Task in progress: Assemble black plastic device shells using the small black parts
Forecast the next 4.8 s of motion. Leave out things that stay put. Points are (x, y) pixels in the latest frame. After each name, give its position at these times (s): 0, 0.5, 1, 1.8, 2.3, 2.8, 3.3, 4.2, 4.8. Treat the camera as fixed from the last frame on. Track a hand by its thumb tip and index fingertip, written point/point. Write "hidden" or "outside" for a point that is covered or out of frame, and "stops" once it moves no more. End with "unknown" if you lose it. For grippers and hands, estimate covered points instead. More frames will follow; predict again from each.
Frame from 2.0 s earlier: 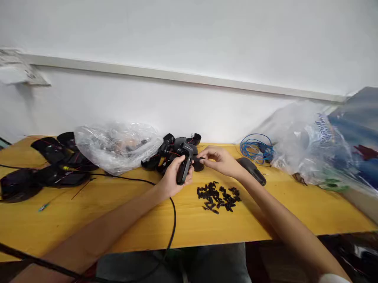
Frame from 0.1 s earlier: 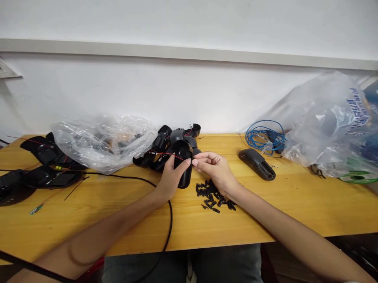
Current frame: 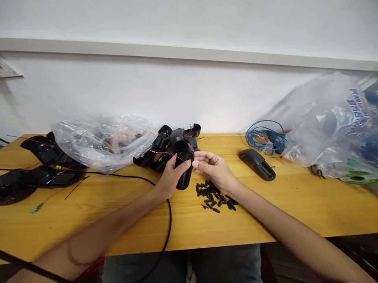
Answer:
black plastic shell with red wire: (184, 164) (195, 169) (194, 165) (192, 166) (194, 168) (193, 169) (193, 169) (197, 159) (200, 159)
left hand: (194, 161)/(189, 159) (201, 181)/(199, 167) (195, 182)/(194, 159) (187, 178)/(190, 158) (190, 181)/(193, 159) (191, 180)/(191, 164) (191, 181)/(192, 165) (193, 167)/(191, 154) (197, 167)/(196, 157)
right hand: (193, 163)/(193, 156) (193, 187)/(193, 165) (195, 179)/(192, 154) (199, 181)/(201, 153) (198, 184)/(202, 169) (197, 181)/(204, 168) (198, 182)/(203, 160) (199, 165)/(201, 149) (201, 164)/(204, 149)

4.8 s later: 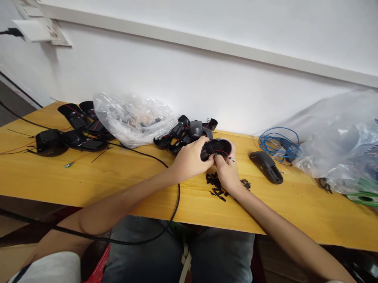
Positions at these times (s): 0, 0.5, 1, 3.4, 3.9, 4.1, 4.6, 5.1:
black plastic shell with red wire: hidden hidden hidden (208, 150) (201, 158) (200, 157) (201, 158) (198, 154)
small black plastic part: hidden hidden hidden hidden hidden hidden (224, 170) (213, 140)
left hand: (210, 157)/(211, 147) (207, 161)/(212, 141) (212, 163)/(215, 140) (208, 143)/(214, 140) (206, 154)/(211, 152) (207, 154)/(209, 153) (206, 155)/(207, 156) (201, 152)/(205, 152)
right hand: (215, 155)/(219, 141) (214, 160)/(216, 140) (223, 149)/(227, 132) unknown

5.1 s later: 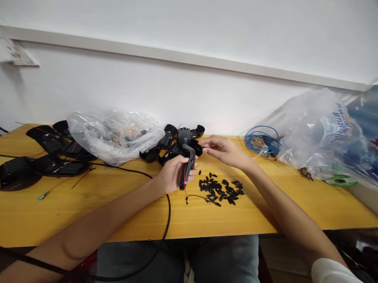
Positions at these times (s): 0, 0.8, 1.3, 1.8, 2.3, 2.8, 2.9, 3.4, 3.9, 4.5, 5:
black plastic shell with red wire: (187, 164) (187, 164) (187, 164) (188, 164) (189, 166) (189, 167) (190, 166) (194, 161) (199, 167) (200, 161) (199, 162)
small black plastic part: (201, 147) (200, 157) (199, 159) (198, 160) (199, 160) (198, 161) (198, 162) hidden hidden hidden hidden
left hand: (190, 161)/(195, 159) (195, 158)/(186, 155) (194, 159)/(184, 153) (196, 161)/(184, 153) (198, 162)/(189, 154) (198, 162)/(190, 156) (202, 166)/(193, 156) (203, 179)/(194, 140) (204, 185)/(200, 145) (195, 171)/(197, 152) (194, 171)/(198, 152)
right hand: (205, 152)/(200, 150) (203, 156)/(202, 153) (201, 159)/(201, 158) (198, 162)/(199, 160) (199, 160)/(200, 160) (198, 161)/(199, 157) (199, 162)/(199, 153) (200, 172)/(194, 151) (202, 181)/(201, 155) (201, 180)/(213, 147) (202, 177)/(212, 148)

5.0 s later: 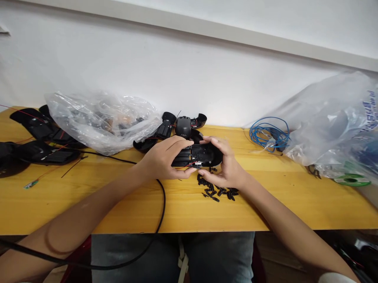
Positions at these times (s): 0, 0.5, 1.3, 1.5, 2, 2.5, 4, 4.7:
black plastic shell with red wire: (197, 156) (196, 157) (197, 160) (198, 160) (198, 153) (199, 151) (269, 159) (268, 160)
black plastic shell with red wire: (184, 127) (184, 127) (184, 127) (184, 127) (184, 127) (184, 127) (184, 125) (210, 123)
left hand: (191, 165)/(196, 145) (191, 166)/(197, 149) (195, 171)/(196, 155) (196, 170)/(197, 155) (197, 162)/(197, 145) (193, 160)/(195, 140) (188, 130)/(191, 120) (205, 119)/(204, 108)
right hand: (200, 172)/(213, 141) (199, 172)/(209, 143) (201, 174)/(209, 150) (201, 173)/(209, 152) (201, 167)/(215, 133) (201, 157)/(205, 137) (250, 150)/(253, 144) (220, 136)/(218, 124)

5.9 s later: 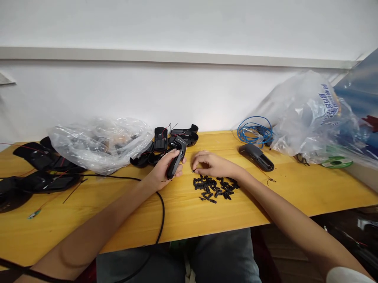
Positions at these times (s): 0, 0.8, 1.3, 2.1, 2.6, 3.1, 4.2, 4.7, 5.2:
black plastic shell with red wire: (176, 156) (179, 159) (180, 159) (182, 160) (185, 165) (182, 162) (188, 166) (190, 156) (188, 166)
small black plastic part: (194, 171) (193, 157) (193, 156) (193, 157) (194, 157) (192, 159) hidden hidden hidden
left hand: (184, 150)/(183, 156) (186, 152)/(182, 155) (188, 154)/(184, 152) (187, 155)/(183, 155) (190, 158)/(187, 157) (187, 156)/(182, 157) unknown
right hand: (195, 171)/(194, 172) (193, 161)/(191, 154) (192, 157)/(192, 155) (193, 157)/(193, 156) (193, 159)/(193, 155) (192, 158)/(192, 156) (191, 164)/(188, 156) (196, 163)/(196, 144) (196, 181)/(200, 147)

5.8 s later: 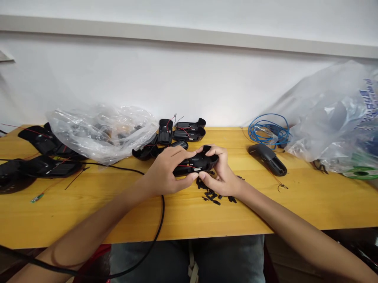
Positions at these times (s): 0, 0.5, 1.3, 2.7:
black plastic shell with red wire: (196, 162) (196, 162) (197, 154) (198, 152)
left hand: (195, 172)/(199, 155) (191, 177)/(195, 157) (194, 164)/(193, 148) (194, 158)/(194, 145)
right hand: (200, 174)/(206, 157) (198, 176)/(204, 147) (198, 163)/(208, 133) (201, 158)/(203, 141)

